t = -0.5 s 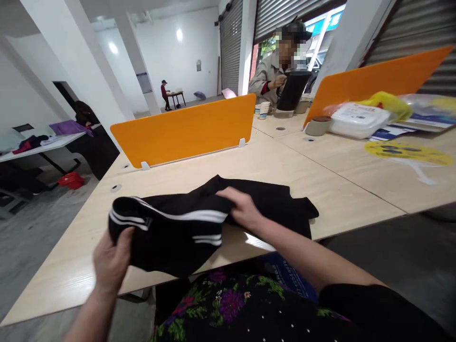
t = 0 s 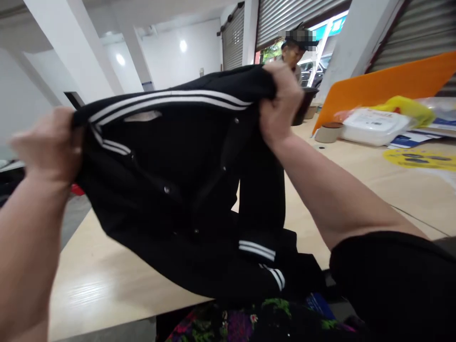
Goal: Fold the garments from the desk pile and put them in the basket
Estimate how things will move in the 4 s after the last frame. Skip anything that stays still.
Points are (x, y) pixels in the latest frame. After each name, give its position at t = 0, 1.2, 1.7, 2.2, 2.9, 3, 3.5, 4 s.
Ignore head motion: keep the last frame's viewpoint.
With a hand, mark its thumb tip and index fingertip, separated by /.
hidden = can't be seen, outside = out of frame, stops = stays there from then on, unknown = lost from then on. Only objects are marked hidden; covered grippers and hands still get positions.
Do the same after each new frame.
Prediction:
black jacket with white striped trim: (196, 204) (228, 210) (233, 213) (238, 214) (219, 215) (212, 218) (213, 229) (211, 238)
left hand: (84, 126)/(74, 120) (121, 212)/(127, 210) (208, 223)/(209, 232) (229, 217)/(226, 220) (183, 219)/(186, 215) (168, 217)/(169, 210) (171, 273)/(168, 275) (171, 268)/(162, 262)
right hand: (259, 92)/(253, 71) (255, 179)/(251, 180) (256, 240)/(257, 225) (298, 228)/(297, 231) (233, 254)/(223, 233) (226, 256)/(216, 232) (261, 237)/(258, 238) (261, 244)/(261, 238)

